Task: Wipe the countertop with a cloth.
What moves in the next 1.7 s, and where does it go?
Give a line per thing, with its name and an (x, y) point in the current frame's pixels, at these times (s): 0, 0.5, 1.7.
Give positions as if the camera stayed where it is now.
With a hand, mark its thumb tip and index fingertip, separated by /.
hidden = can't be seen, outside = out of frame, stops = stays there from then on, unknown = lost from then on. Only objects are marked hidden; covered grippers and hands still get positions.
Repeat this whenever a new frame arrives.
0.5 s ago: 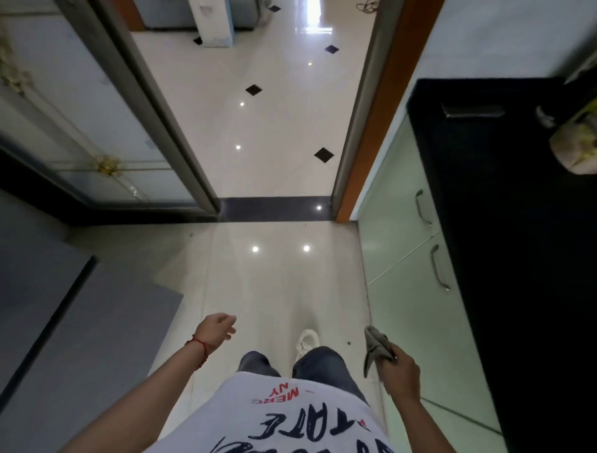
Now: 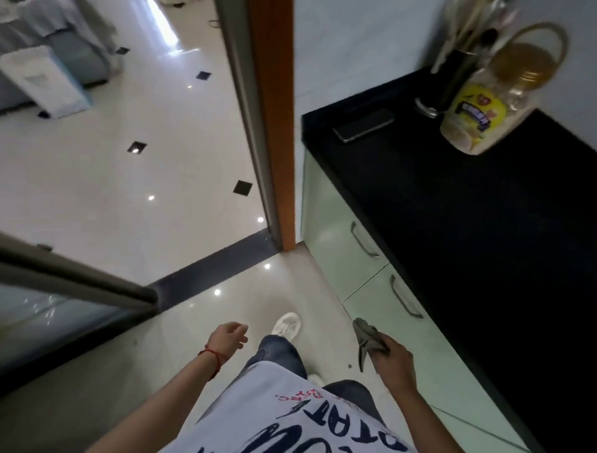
gray cloth: (368, 340) (388, 330) (572, 173)
left hand: (246, 326)/(247, 332) (330, 245)/(327, 254) (438, 222)/(438, 206)
right hand: (370, 343)/(363, 330) (389, 342)/(395, 328) (580, 182)/(592, 170)

